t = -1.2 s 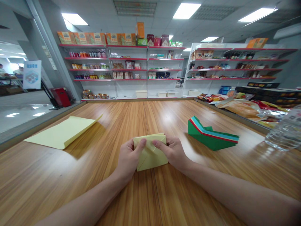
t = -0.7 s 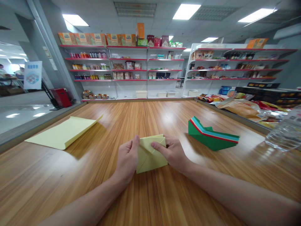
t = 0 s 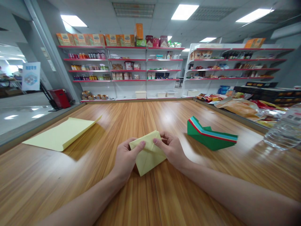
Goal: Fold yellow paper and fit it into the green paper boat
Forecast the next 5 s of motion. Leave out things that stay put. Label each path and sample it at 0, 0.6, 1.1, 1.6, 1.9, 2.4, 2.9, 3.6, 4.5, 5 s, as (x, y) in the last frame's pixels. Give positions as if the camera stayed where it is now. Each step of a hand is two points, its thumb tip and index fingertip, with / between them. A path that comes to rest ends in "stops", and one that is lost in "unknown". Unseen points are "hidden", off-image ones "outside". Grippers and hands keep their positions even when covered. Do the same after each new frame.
folded yellow origami paper: (148, 153) (147, 149) (148, 154) (148, 156) (147, 160) (146, 160) (145, 162) (146, 158) (149, 153) (152, 142)
left hand: (144, 141)/(145, 143) (146, 143)/(147, 141) (148, 144)/(148, 144) (146, 143)/(147, 146) (145, 142)/(145, 149) (142, 142)/(142, 150) (143, 143)/(142, 152) (142, 141)/(142, 148) (144, 143)/(143, 144) (145, 143)/(143, 146)
right hand: (155, 140)/(154, 140) (151, 142)/(152, 143) (149, 147)/(152, 147) (152, 145)/(155, 151) (151, 146)/(158, 154) (154, 143)/(155, 155) (149, 151)/(149, 154) (146, 150)/(144, 150) (153, 146)/(147, 147) (148, 147)/(146, 137)

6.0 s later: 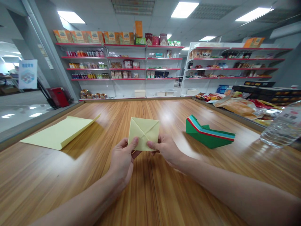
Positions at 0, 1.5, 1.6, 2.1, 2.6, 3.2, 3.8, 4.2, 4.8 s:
folded yellow origami paper: (143, 134) (148, 139) (149, 139) (149, 158) (151, 165) (154, 170) (153, 171) (153, 171) (155, 175)
left hand: (138, 138)/(135, 142) (148, 145)/(150, 149) (149, 145)/(150, 152) (142, 152)/(140, 162) (149, 158)/(143, 172) (150, 163)/(143, 177) (149, 163)/(143, 175) (148, 162)/(143, 174) (151, 165)/(144, 176)
right hand: (146, 143)/(147, 144) (150, 143)/(147, 141) (150, 143)/(147, 141) (159, 132)/(150, 148) (146, 155)/(146, 156) (150, 140)/(159, 155) (150, 139)/(155, 149) (148, 144)/(151, 153) (150, 141)/(159, 154)

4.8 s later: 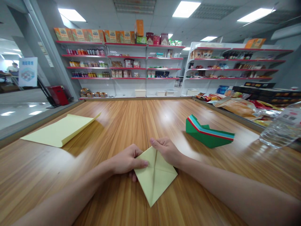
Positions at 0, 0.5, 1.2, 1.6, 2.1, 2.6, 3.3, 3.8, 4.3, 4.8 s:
folded yellow origami paper: (155, 173) (151, 166) (149, 164) (144, 139) (145, 136) (149, 142) (144, 137) (141, 136) (141, 138) (143, 137)
left hand: (151, 163)/(144, 174) (149, 154)/(146, 164) (149, 152)/(143, 161) (140, 138)/(142, 141) (141, 138)/(145, 139) (148, 145)/(148, 151) (143, 141)/(144, 146) (139, 139)/(140, 142) (138, 138)/(137, 144) (138, 136)/(142, 139)
right hand: (151, 139)/(159, 153) (148, 156)/(147, 154) (148, 156)/(148, 149) (159, 128)/(157, 131) (151, 140)/(149, 142) (149, 143)/(146, 141) (148, 140)/(150, 149) (147, 143)/(154, 157) (144, 153)/(153, 169) (145, 146)/(150, 160)

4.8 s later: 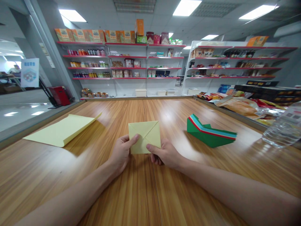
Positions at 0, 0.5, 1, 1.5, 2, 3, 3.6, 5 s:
folded yellow origami paper: (144, 137) (142, 145) (144, 134) (149, 132) (151, 131) (149, 129) (145, 129) (147, 135)
left hand: (140, 136)/(143, 138) (131, 131)/(136, 144) (134, 132)/(139, 140) (147, 143)/(149, 142) (150, 147)/(153, 142) (150, 147)/(151, 137) (148, 142)/(149, 138) (152, 146)/(153, 148)
right hand: (146, 146)/(151, 159) (142, 158)/(146, 166) (147, 143)/(151, 160) (154, 138)/(153, 133) (153, 138)/(155, 144) (153, 141)/(154, 144) (152, 139)/(156, 136) (153, 137)/(151, 143)

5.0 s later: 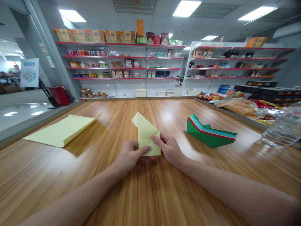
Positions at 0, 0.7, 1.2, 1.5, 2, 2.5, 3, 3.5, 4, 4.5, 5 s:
folded yellow origami paper: (148, 135) (140, 141) (141, 141) (141, 141) (147, 139) (145, 136) (145, 129) (146, 129) (148, 130) (146, 139) (143, 143)
left hand: (153, 146)/(154, 148) (138, 133)/(138, 132) (140, 134)/(139, 133) (150, 143)/(148, 140) (154, 149)/(153, 150) (152, 146)/(150, 149) (147, 140)/(145, 153) (148, 141)/(145, 151) (151, 144)/(150, 137) (143, 144)/(147, 137) (140, 147)/(143, 144)
right hand: (153, 137)/(151, 143) (148, 148)/(158, 160) (149, 147)/(160, 158) (150, 146)/(161, 156) (155, 136)/(161, 150) (152, 142)/(158, 156) (149, 145)/(155, 160) (149, 147)/(157, 164) (147, 152)/(153, 159) (155, 140)/(153, 133) (154, 151)/(143, 140)

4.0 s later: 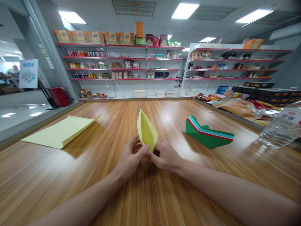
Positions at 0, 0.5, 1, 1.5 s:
folded yellow origami paper: (147, 131) (145, 140) (142, 144) (141, 148)
left hand: (149, 145)/(149, 138) (142, 145)/(145, 138) (139, 148)/(142, 145) (144, 147)/(141, 144)
right hand: (145, 153)/(151, 160) (154, 141)/(151, 134) (152, 152)/(141, 141) (153, 153)/(140, 151)

